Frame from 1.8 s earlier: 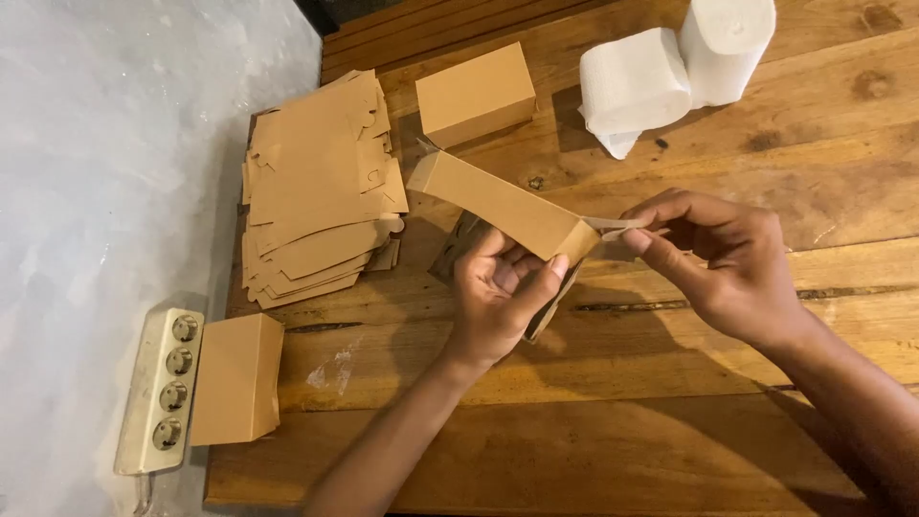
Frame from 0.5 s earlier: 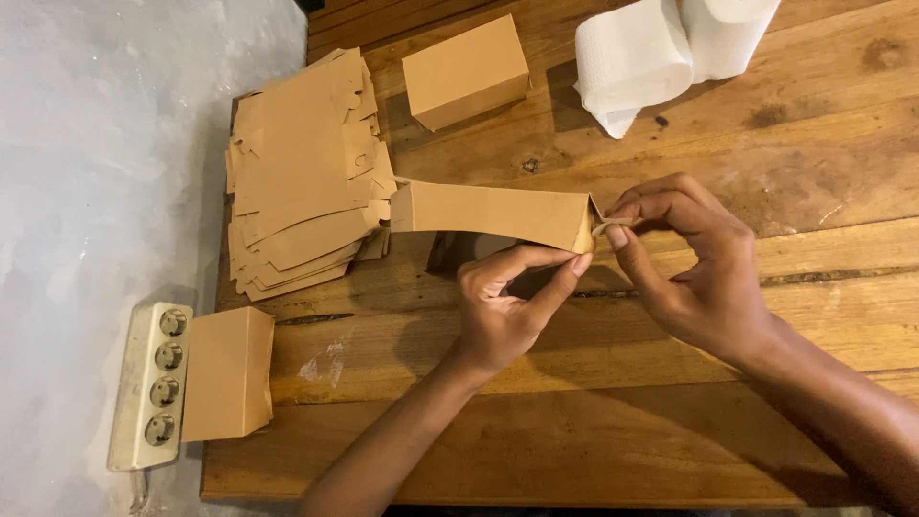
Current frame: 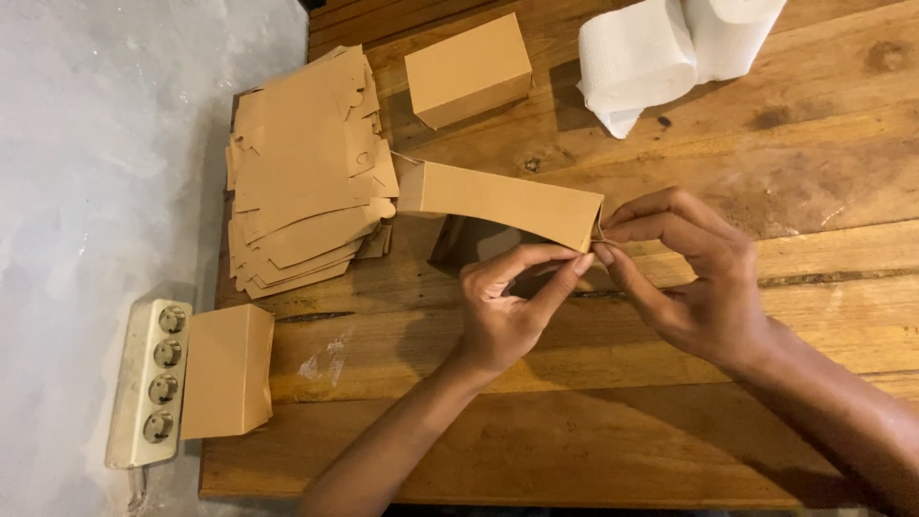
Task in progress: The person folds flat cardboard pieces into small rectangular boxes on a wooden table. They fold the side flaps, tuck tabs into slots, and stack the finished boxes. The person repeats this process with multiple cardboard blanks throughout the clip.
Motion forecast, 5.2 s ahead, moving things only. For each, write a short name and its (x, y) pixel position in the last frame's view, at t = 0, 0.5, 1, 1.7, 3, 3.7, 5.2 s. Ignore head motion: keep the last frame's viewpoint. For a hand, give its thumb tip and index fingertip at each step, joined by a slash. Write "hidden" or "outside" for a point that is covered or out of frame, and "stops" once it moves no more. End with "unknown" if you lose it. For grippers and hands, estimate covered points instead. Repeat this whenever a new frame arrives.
brown cardboard box: (505, 224) (503, 228) (513, 224) (549, 223) (674, 194) (673, 204) (677, 230)
left hand: (587, 271)/(582, 258) (574, 257)/(567, 253) (595, 282)/(575, 259) (584, 273)/(560, 243) (559, 256)/(552, 246) (574, 260)/(567, 248) (577, 262)/(598, 248)
right hand: (601, 248)/(606, 238) (592, 264)/(593, 240) (591, 262)/(615, 235) (627, 241)/(638, 169) (619, 253)/(617, 237) (598, 258)/(600, 261) (603, 265)/(601, 268)

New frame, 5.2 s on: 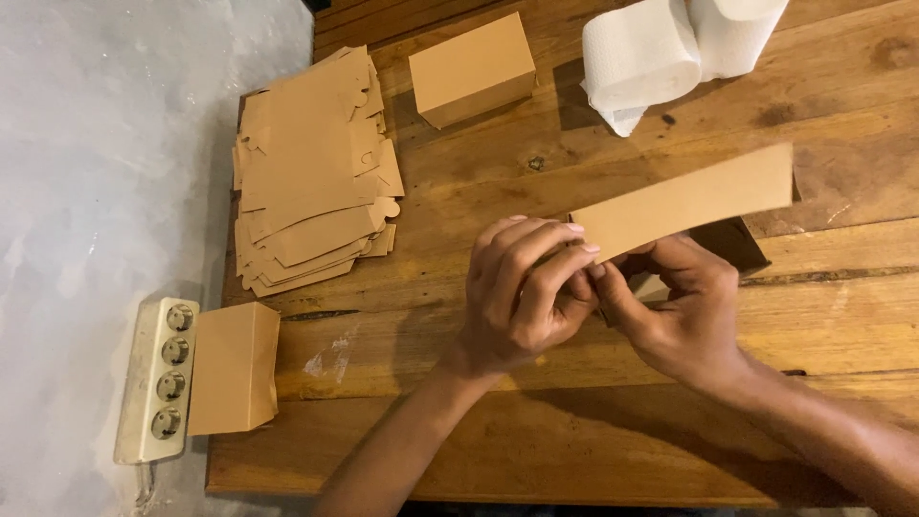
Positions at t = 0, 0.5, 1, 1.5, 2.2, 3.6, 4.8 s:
brown cardboard box: (678, 227) (671, 222) (638, 243) (539, 233) (599, 161) (569, 201) (578, 204)
left hand: (577, 259)/(598, 245) (572, 265)/(562, 247) (513, 228)/(502, 219) (443, 206)/(423, 199) (599, 311)/(474, 178) (587, 275)/(547, 223) (568, 272)/(546, 179)
right hand: (604, 263)/(602, 265) (597, 260)/(600, 263) (573, 311)/(552, 269) (627, 245)/(657, 175) (659, 174)/(678, 125) (601, 258)/(605, 187) (573, 281)/(572, 201)

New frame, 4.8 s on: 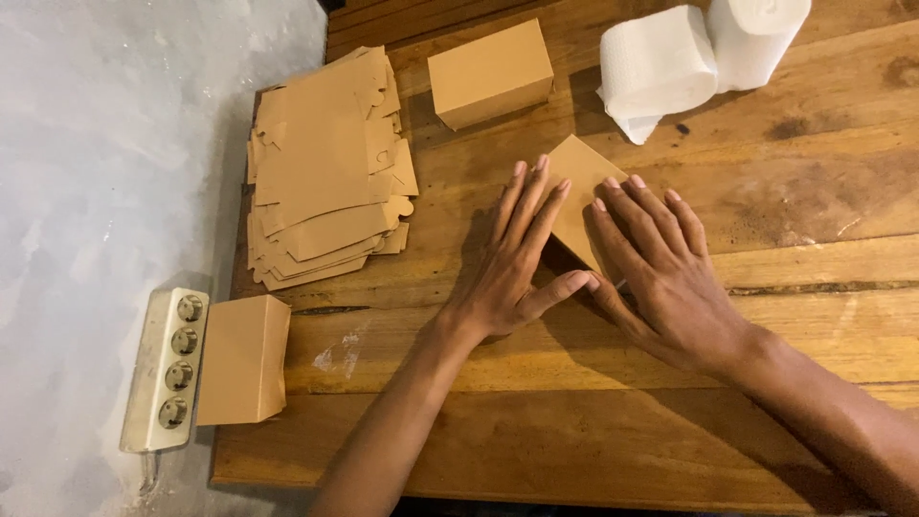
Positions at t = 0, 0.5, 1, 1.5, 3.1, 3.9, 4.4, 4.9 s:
brown cardboard box: (596, 208) (491, 99) (461, 56) (467, 60) (481, 60) stops
flat die-cut cardboard blank: (323, 144) (323, 144) (323, 144) (323, 144) (323, 144) (311, 171) (297, 135) (542, 256)
left hand: (584, 275)/(565, 183) (424, 190)/(452, 166) (424, 186)/(462, 174) (424, 188)/(461, 175) (435, 172)/(464, 172) (450, 208)/(448, 175) (423, 184)/(431, 172) (382, 167)/(428, 163)
right hand: (588, 283)/(590, 205) (539, 175)/(509, 66) (497, 83)/outside (509, 93)/(445, 5) unknown

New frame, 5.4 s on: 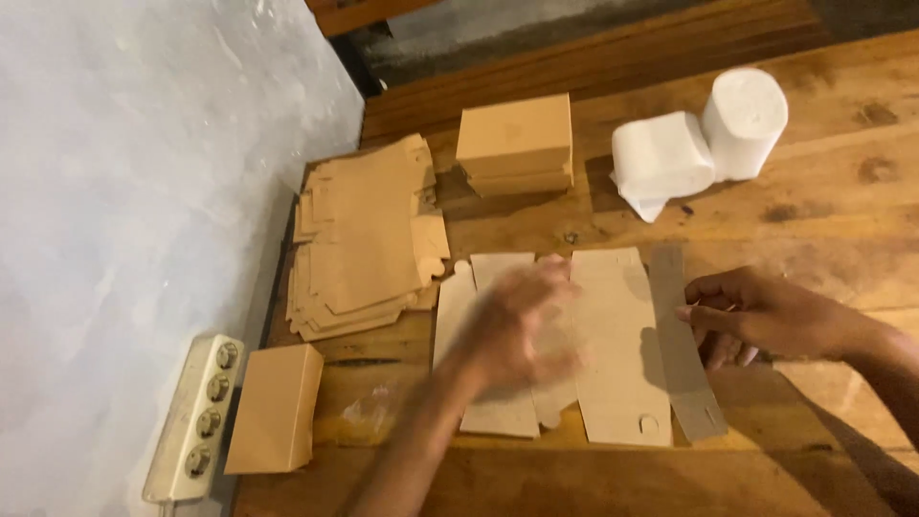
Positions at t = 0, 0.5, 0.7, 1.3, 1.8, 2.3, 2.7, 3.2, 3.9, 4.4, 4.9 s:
flat die-cut cardboard blank: (577, 345) (551, 356) (550, 358) (548, 365) stops
left hand: (584, 350)/(582, 286) (606, 434)/(614, 327) (620, 413)/(608, 293) (630, 418)/(629, 315) (634, 404)/(621, 303) (635, 449)/(617, 304) (634, 447)/(617, 342) (627, 406)/(616, 352) stops
right hand: (680, 310)/(683, 334) (671, 315)/(642, 298) (648, 334)/(628, 303) (647, 320)/(649, 302) (633, 335)/(642, 297) (639, 403)/(617, 260) (641, 455)/(613, 268) (640, 415)/(619, 260) (628, 321)/(637, 243) (637, 379)/(627, 253) (642, 462)/(618, 274)

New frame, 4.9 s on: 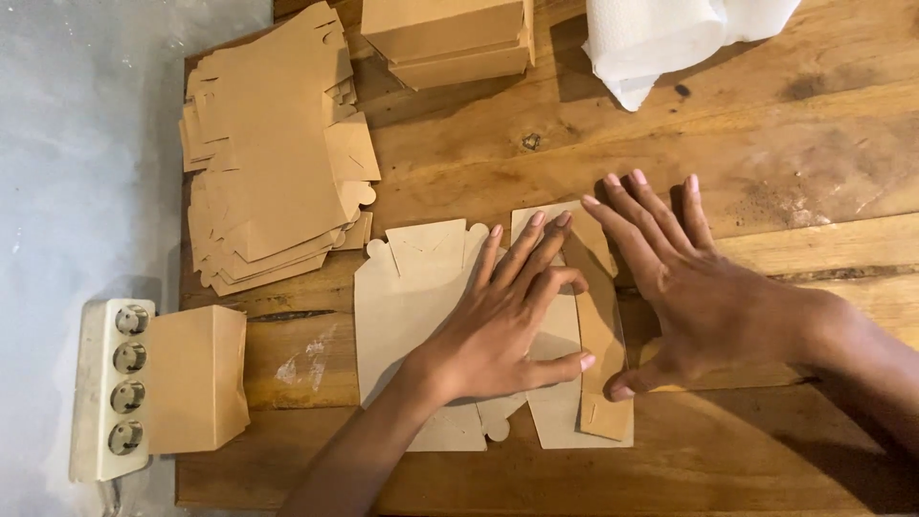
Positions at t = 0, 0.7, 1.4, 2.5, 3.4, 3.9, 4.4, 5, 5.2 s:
flat die-cut cardboard blank: (495, 330) (492, 332) (495, 332) (493, 332) (495, 330) (494, 331) (490, 329) (530, 363) (463, 274)
left hand: (591, 362)/(578, 294) (591, 363)/(576, 294) (592, 363)/(576, 296) (591, 364)/(579, 293) (592, 364)/(579, 293) (588, 363)/(578, 294) (582, 355)/(535, 209) (275, 174)/(338, 153) (219, 161)/(318, 154)
right hand: (608, 409)/(585, 195) (597, 265)/(620, 204) (604, 339)/(613, 237) (605, 296)/(621, 213) (604, 346)/(598, 224) (605, 378)/(572, 222) (623, 286)/(558, 264) (670, 270)/(669, 249) (652, 265)/(657, 252)

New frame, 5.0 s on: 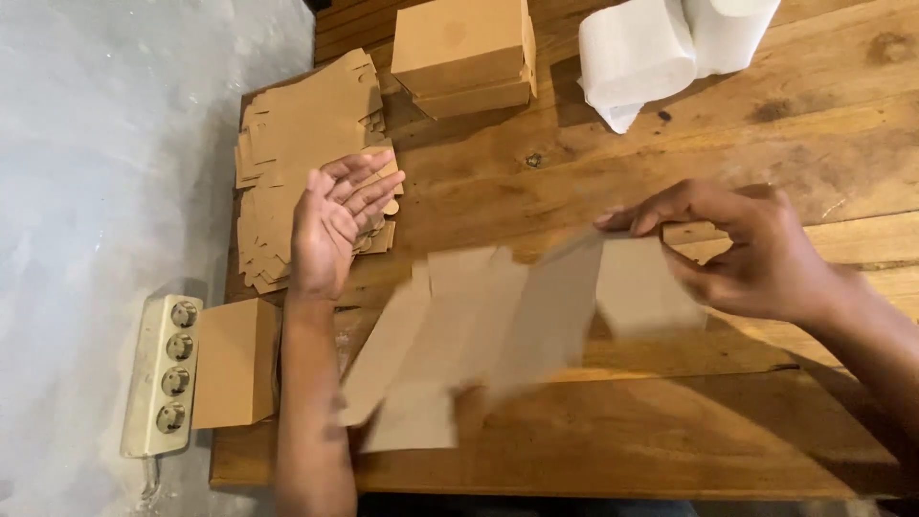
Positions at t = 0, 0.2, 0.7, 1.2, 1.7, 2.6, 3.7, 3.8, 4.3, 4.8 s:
flat die-cut cardboard blank: (520, 327) (467, 256) (511, 283) (500, 297) (495, 296) (500, 305) stops
left hand: (320, 179)/(369, 164) (280, 167)/(354, 164) (364, 178)/(367, 165) (574, 322)/(571, 237) (578, 335)/(573, 230) (589, 373)/(578, 239) stops
right hand: (639, 255)/(635, 236) (624, 251)/(629, 241) (620, 279)/(619, 274) (638, 289)/(616, 289) (603, 269)/(586, 251) (601, 337)/(580, 200) (596, 251)/(604, 186) (595, 253)/(601, 185) (602, 356)/(580, 200) (599, 346)/(574, 204)

